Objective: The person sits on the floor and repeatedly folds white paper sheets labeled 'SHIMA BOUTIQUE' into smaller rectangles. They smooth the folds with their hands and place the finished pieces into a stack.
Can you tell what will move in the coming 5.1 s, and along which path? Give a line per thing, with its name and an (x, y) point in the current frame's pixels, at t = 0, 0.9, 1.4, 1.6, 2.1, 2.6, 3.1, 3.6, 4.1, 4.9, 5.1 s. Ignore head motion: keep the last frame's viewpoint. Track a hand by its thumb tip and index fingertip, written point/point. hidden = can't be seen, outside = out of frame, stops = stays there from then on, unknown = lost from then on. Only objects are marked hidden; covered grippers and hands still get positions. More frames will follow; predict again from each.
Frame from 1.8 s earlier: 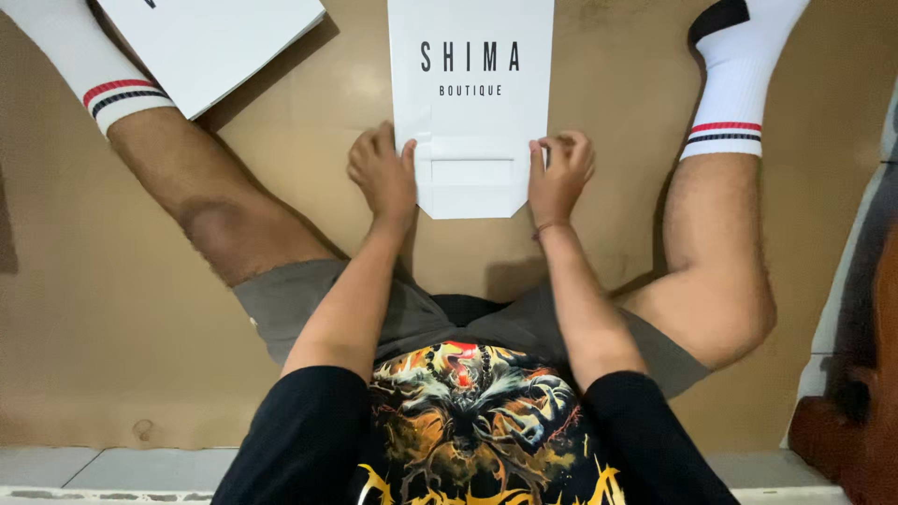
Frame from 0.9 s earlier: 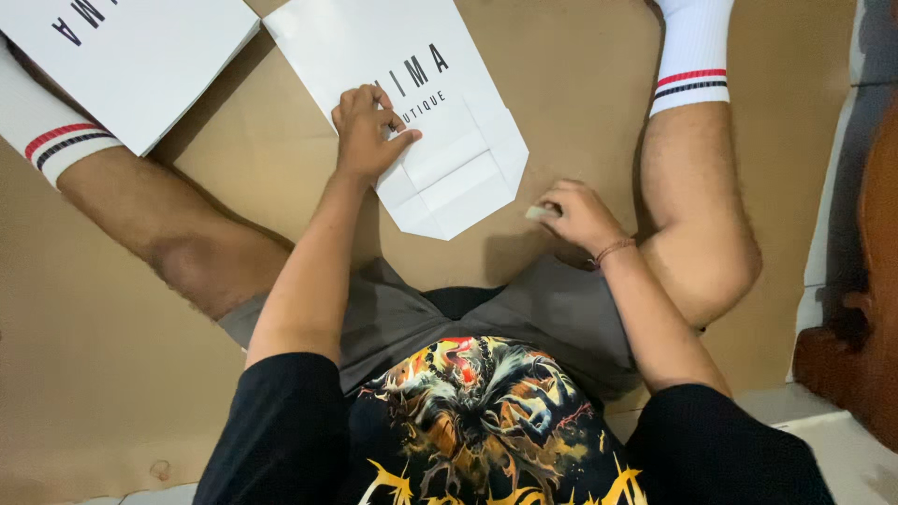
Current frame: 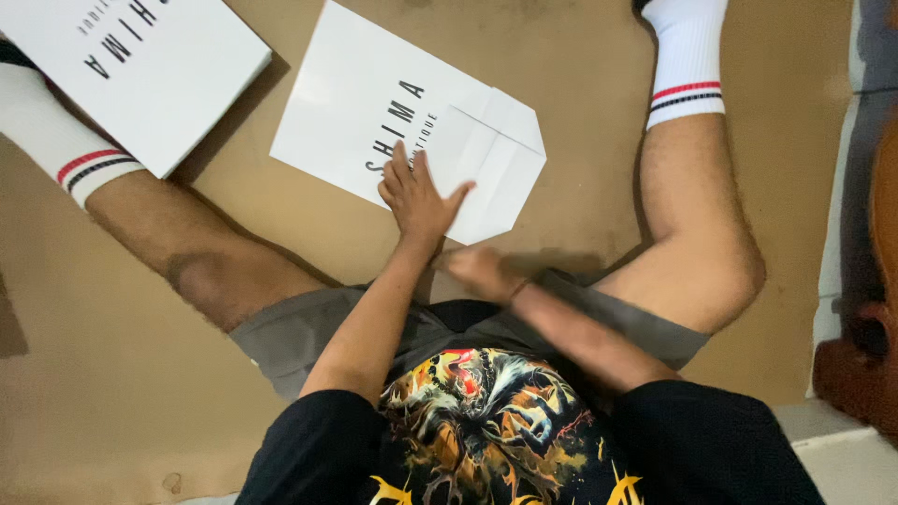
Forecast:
white SHIMA BOUTIQUE paper bag: (407, 126) (428, 122) (425, 109) (422, 97) (420, 85) outside outside outside hidden hidden hidden
white SHIMA BOUTIQUE paper bag: (147, 49) (147, 49) (147, 49) (147, 49) (147, 49) (147, 49) (117, 16) (370, 127) (358, 197) (366, 191) (365, 191)
small pale green creasing tool: (441, 261) (568, 150) (568, 150) (568, 150) (568, 150) (568, 150) (568, 150) (568, 150) (568, 150) (568, 150) (549, 156)
left hand: (455, 178)/(419, 157) (387, 206)/(385, 203) (405, 220)/(394, 214) (402, 205)/(396, 176) (390, 190)/(364, 164) (340, 91)/(302, 24) (235, 119)/(186, 78) (291, 217)/(299, 197) (454, 187)/(462, 159) (466, 176)/(474, 152) (468, 177)/(472, 148)
right hand: (458, 271)/(447, 266) (493, 219)/(494, 185) (475, 209)/(496, 196) (451, 193)/(442, 176) (503, 186)/(501, 171) (544, 95)/(536, 39) (491, 157)/(490, 139) (547, 92)/(532, 85) (477, 171)/(479, 166) (522, 172)/(511, 159) (549, 155)/(552, 145)

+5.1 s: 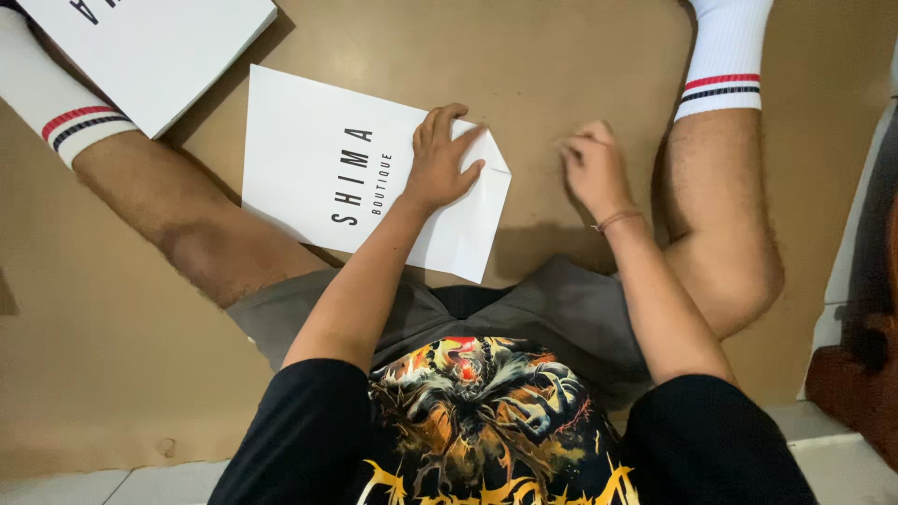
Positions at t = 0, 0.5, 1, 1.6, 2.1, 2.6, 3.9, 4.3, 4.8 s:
white SHIMA BOUTIQUE paper bag: (373, 171) (370, 172) (396, 162) (427, 143) (435, 162) (404, 180) (390, 104) (393, 102) (404, 96)
small pale green creasing tool: (564, 146) (513, 180) hidden hidden hidden hidden (541, 170) (541, 170) (477, 127)
left hand: (479, 162)/(485, 133) (477, 165)/(466, 107) (492, 161)/(486, 124) (473, 282)/(475, 211) (372, 259)/(409, 237) (410, 284)/(377, 251) (456, 169)/(449, 135) (461, 169)/(453, 135) (483, 173)/(460, 119)
right hand: (564, 145)/(568, 134) (516, 174)/(509, 179) (520, 138)/(518, 135) (501, 268)/(543, 173) (517, 235)/(502, 215) (477, 264)/(464, 242) (465, 176)/(474, 164) (478, 184)/(483, 169) (488, 140)/(483, 133)

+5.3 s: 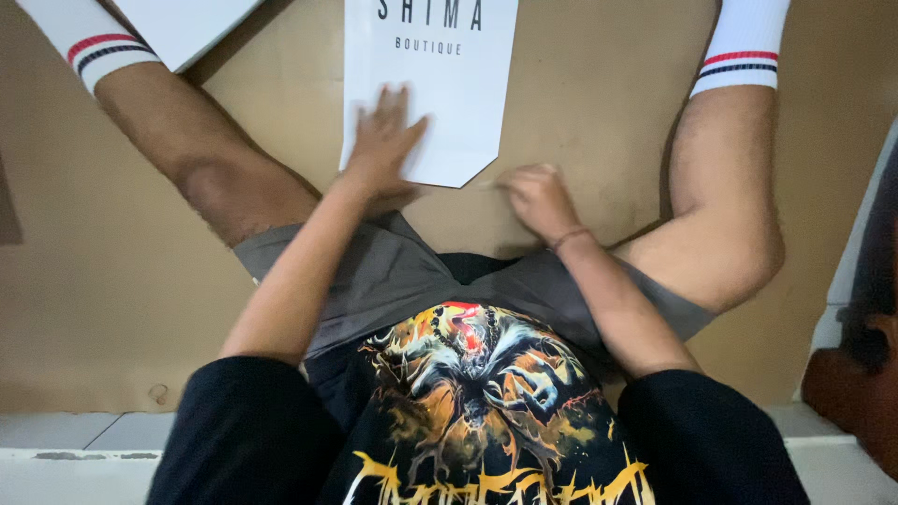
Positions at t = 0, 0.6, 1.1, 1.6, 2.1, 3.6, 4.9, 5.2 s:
white SHIMA BOUTIQUE paper bag: (427, 59) (435, 63) (432, 53) (433, 56) (432, 52) (501, 47) (450, 33) (438, 43)
small pale green creasing tool: (492, 182) (515, 184) (515, 184) (515, 184) (510, 175) hidden (585, 102) (585, 102)
left hand: (424, 180)/(432, 119) (504, 166)/(504, 114) (506, 170)/(491, 83) (514, 143)/(490, 75) (509, 143)/(487, 73) (480, 188)/(513, 164) (444, 130)/(382, 103) (488, 132)/(480, 97)
right hand: (505, 193)/(488, 191) (552, 147)/(557, 116) (521, 147)/(534, 142) (520, 144)/(534, 142) (508, 171)/(516, 170) (576, 140)/(600, 148) (511, 147)/(512, 145) (502, 154)/(503, 138)

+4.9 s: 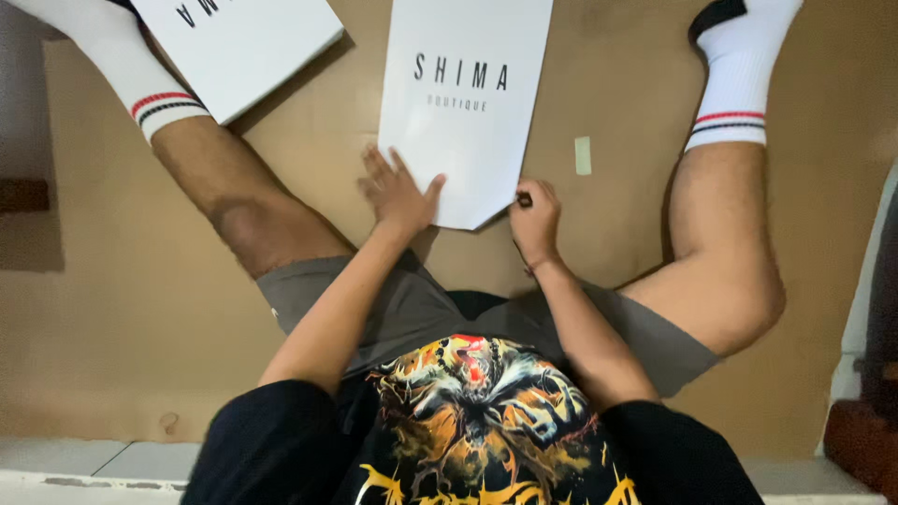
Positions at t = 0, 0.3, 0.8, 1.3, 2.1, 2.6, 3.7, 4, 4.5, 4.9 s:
white SHIMA BOUTIQUE paper bag: (460, 95) (450, 103) (451, 105) (452, 104) (450, 108) (477, 107) (461, 111) (461, 122) stops
small pale green creasing tool: (582, 156) (582, 156) (582, 156) (537, 201) (463, 236) hidden (557, 237) (572, 186) (510, 180) (538, 198)
left hand: (453, 178)/(398, 154) (494, 180)/(487, 150) (496, 179)/(492, 149) (490, 175)/(495, 139) (484, 171)/(486, 139) (419, 200)/(421, 167) (469, 148)/(452, 143) (480, 158)/(465, 162) (474, 156)/(464, 167) (504, 202)/(468, 148)
right hand: (515, 194)/(515, 193) (507, 200)/(508, 186) (529, 191)/(528, 180) (548, 209)/(530, 187) (486, 243)/(474, 233) (536, 193)/(521, 164) (577, 217)/(553, 219) (573, 200)/(572, 193) (522, 192)/(512, 188) (538, 212)/(532, 209)

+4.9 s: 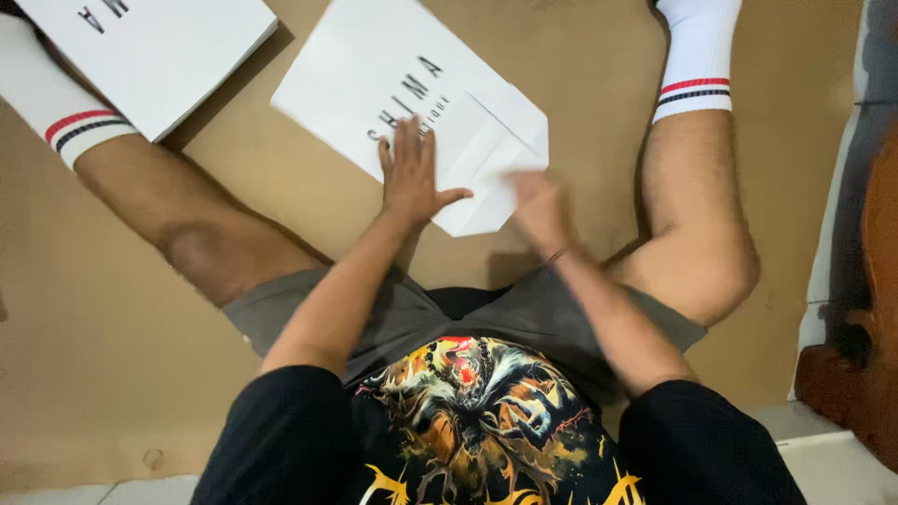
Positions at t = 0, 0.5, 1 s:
white SHIMA BOUTIQUE paper bag: (415, 107) (431, 108) (433, 105)
small pale green creasing tool: (505, 180) (568, 141) (568, 141)
left hand: (470, 188)/(426, 132) (387, 177)/(384, 171) (404, 243)/(387, 196)
right hand: (507, 194)/(501, 191) (502, 161)/(497, 142) (482, 221)/(499, 191)

